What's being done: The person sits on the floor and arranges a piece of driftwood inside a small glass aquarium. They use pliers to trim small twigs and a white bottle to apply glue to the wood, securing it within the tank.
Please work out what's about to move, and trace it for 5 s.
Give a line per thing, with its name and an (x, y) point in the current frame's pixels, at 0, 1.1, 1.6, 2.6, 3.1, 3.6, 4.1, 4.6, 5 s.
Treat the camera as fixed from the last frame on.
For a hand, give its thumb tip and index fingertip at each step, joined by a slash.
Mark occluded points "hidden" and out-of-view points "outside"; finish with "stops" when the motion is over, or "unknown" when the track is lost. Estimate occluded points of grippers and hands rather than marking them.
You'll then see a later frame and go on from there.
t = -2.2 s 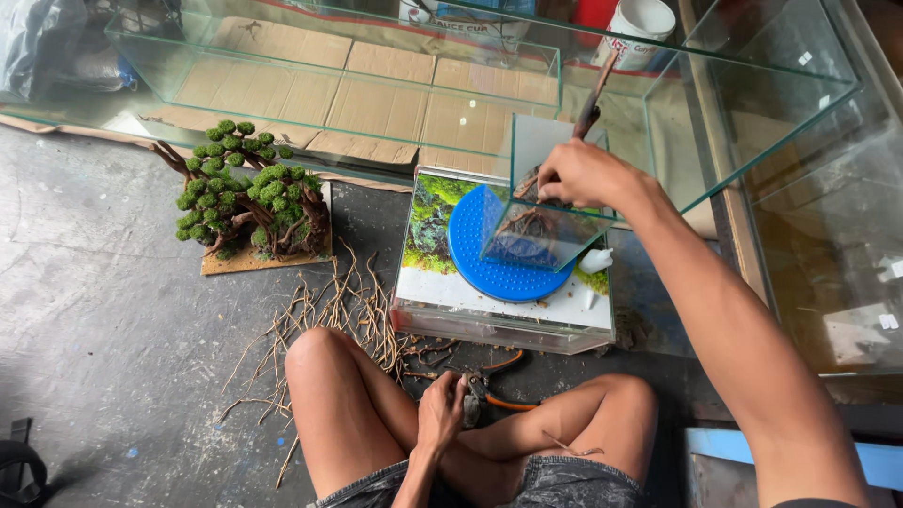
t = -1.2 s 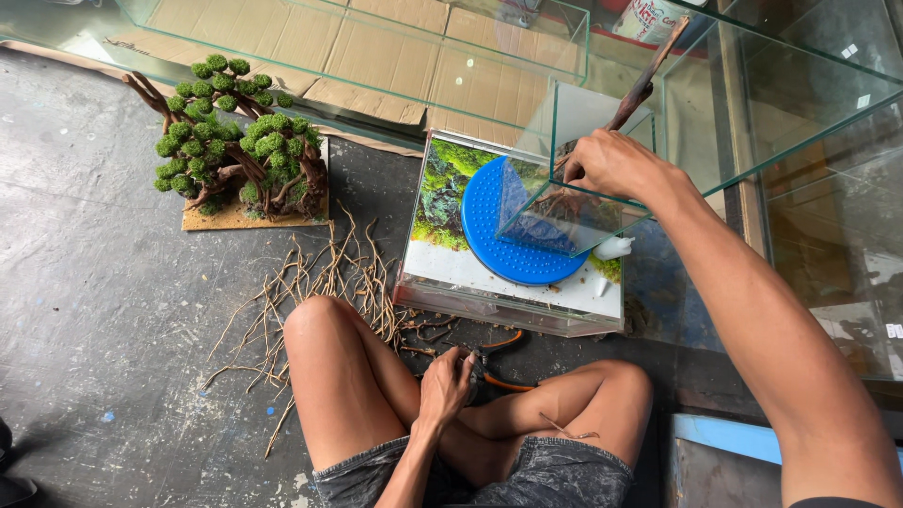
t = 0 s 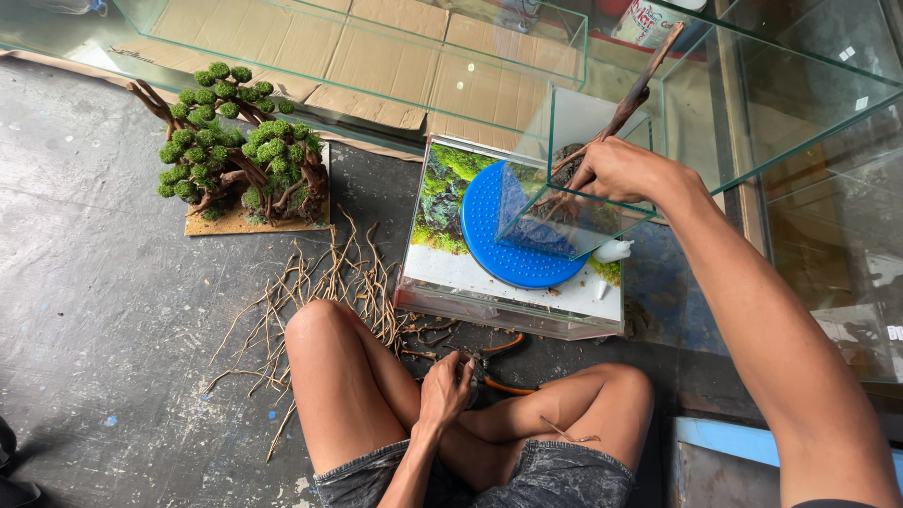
right hand: (592, 187)/(569, 195) (579, 190)/(568, 196) (568, 200)/(567, 200) (569, 194)/(565, 201) (568, 193)/(580, 207) (580, 177)/(589, 188) (579, 176)/(583, 193) (581, 157)/(584, 168) (680, 220)/(672, 228)

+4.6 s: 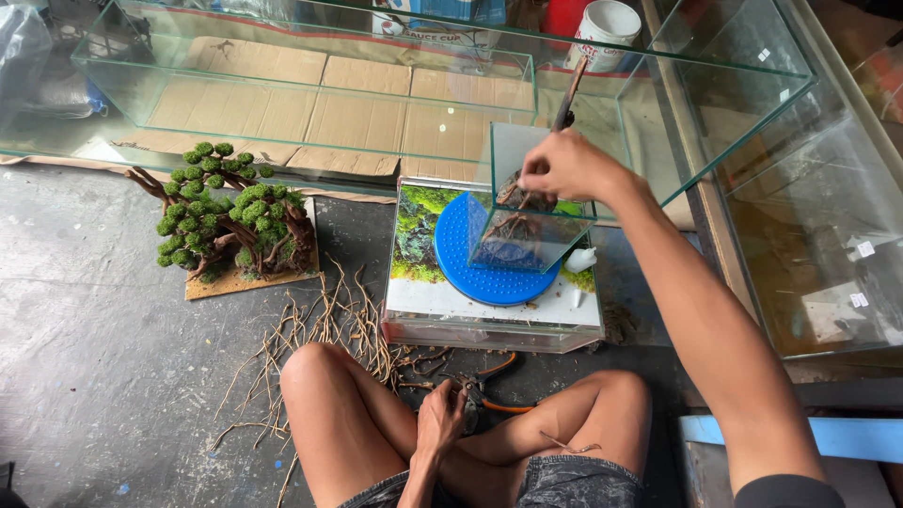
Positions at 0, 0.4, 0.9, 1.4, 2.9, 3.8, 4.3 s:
white glue bottle: (580, 260) (580, 260) (582, 261) (624, 181) (543, 197) stops
right hand: (522, 180)/(528, 189) (618, 223)/(615, 231) (571, 274)/(588, 252) (625, 202)/(627, 179) (550, 203)/(548, 189) (548, 203)/(550, 190) (549, 200)/(558, 194)

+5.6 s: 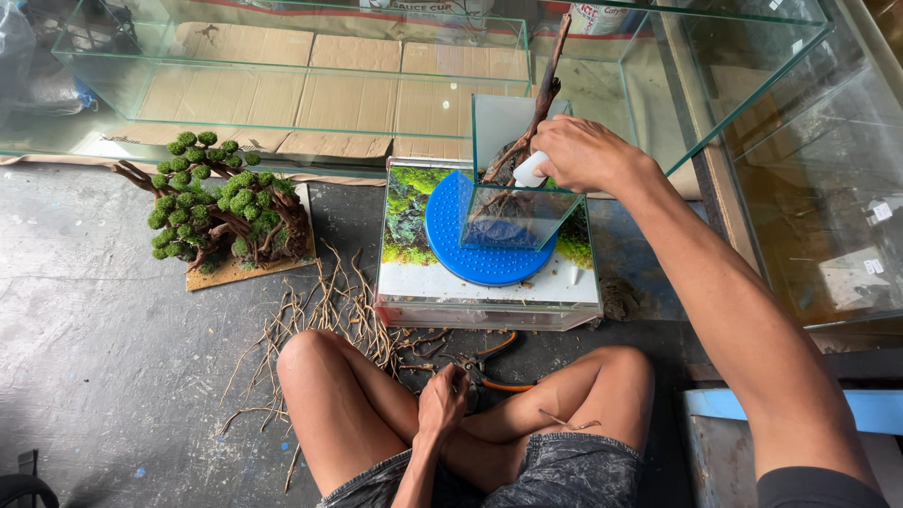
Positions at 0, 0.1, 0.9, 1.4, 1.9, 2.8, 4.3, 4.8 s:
white glue bottle: (531, 169) (531, 170) (531, 168) (529, 170) (532, 169) (580, 126) (578, 229) (580, 232)
right hand: (539, 173)/(548, 167) (539, 173)/(545, 165) (538, 173)/(543, 164) (536, 174)/(546, 165) (539, 174)/(546, 163) (584, 133)/(588, 122) (567, 240)/(577, 221) (566, 246)/(572, 234)

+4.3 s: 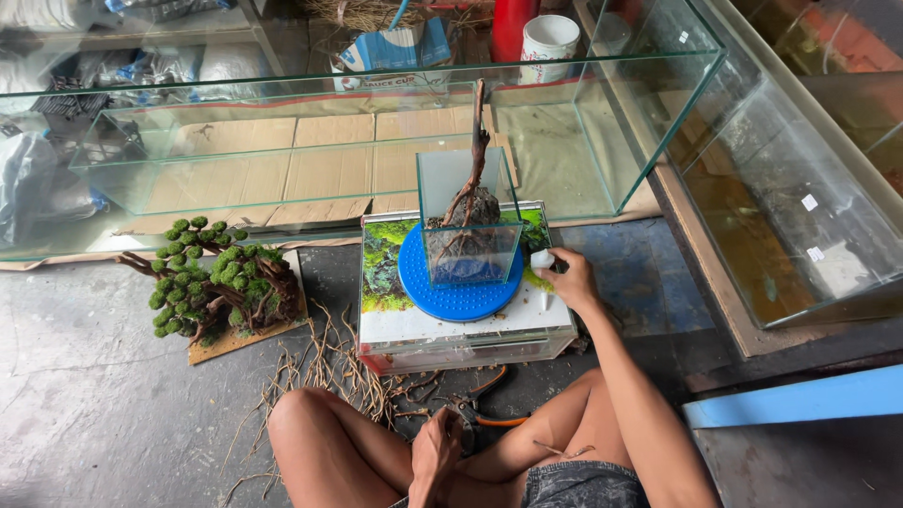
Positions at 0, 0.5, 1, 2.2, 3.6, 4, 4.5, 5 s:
small curved twig: hidden hidden hidden hidden (436, 385) (451, 388) (441, 397) (443, 361)
left hand: (458, 421)/(458, 425) (457, 421)/(458, 424) (470, 449)/(457, 424) (451, 424)/(438, 425) (427, 399)/(415, 410) (445, 404)/(436, 414) (441, 399)/(444, 423) (439, 368)/(451, 363)
right hand: (535, 271)/(543, 253) (535, 277)/(539, 265) (566, 300)/(584, 272) (453, 428)/(445, 404) (453, 391)/(446, 375) (467, 385)/(468, 375) (453, 398)/(445, 393) (476, 422)/(466, 387)

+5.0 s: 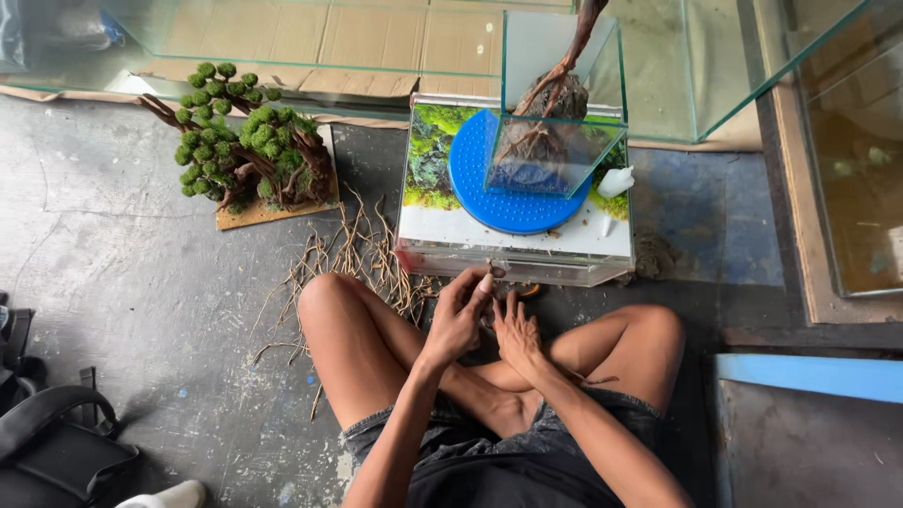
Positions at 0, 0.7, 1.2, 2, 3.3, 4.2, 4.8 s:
orange-handled pruning shears: (511, 305) (582, 276) (576, 258) (570, 265) (570, 272) stops
small curved twig: (495, 272) (499, 243) (524, 261) (527, 269) (512, 266) (499, 268) (511, 283)
left hand: (490, 278)/(503, 276) (507, 242)/(513, 242) (531, 243)/(536, 239) (535, 251)/(541, 278) (516, 266)/(532, 264) (499, 256)/(515, 269) (523, 274)/(535, 263)
right hand: (501, 335)/(496, 300) (591, 313)/(592, 264) (590, 293)/(595, 242) (588, 293)/(586, 240) (584, 301)/(569, 246) (593, 300)/(570, 238) (591, 307)/(571, 253)

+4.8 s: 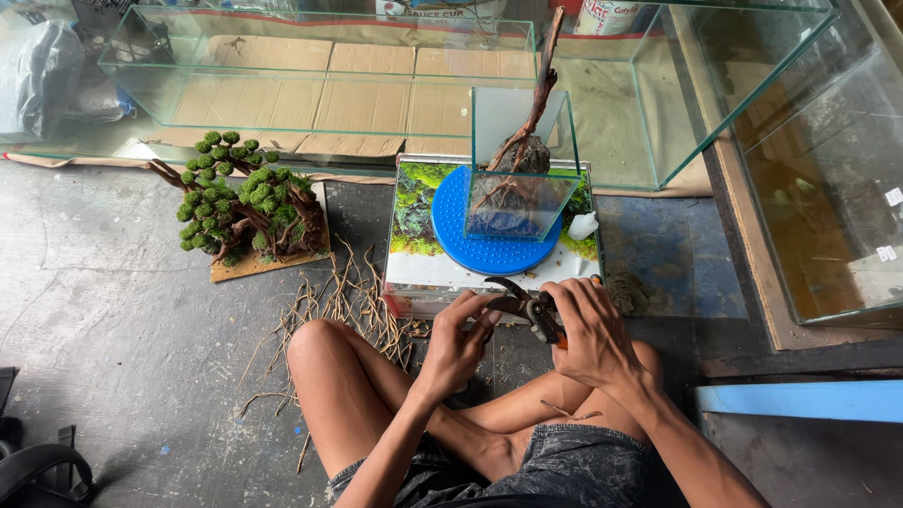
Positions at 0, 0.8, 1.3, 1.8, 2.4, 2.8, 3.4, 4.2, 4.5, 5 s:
orange-handled pruning shears: (539, 312) (535, 315) (534, 322) (566, 320) (544, 318) stops
small curved twig: (487, 319) (497, 327) (492, 334) (492, 320) (500, 324) (500, 327) (500, 327) (501, 329) (501, 327) (499, 340)
left hand: (497, 310)/(508, 300) (508, 311)/(517, 296) (502, 322)/(511, 312) (494, 320)/(505, 317) (501, 323)/(511, 335) (501, 327)/(512, 338) (498, 326)/(512, 334) (501, 327)/(512, 340) (508, 325)/(517, 328) (502, 318)/(520, 340)
right hand: (565, 341)/(542, 290) (551, 341)/(531, 300) (553, 348)/(534, 317) (564, 344)/(540, 292) (573, 345)/(547, 295) (580, 339)/(552, 290) (580, 341)/(555, 297) (582, 340)/(557, 302) (582, 344)/(551, 291) (574, 346)/(553, 294)

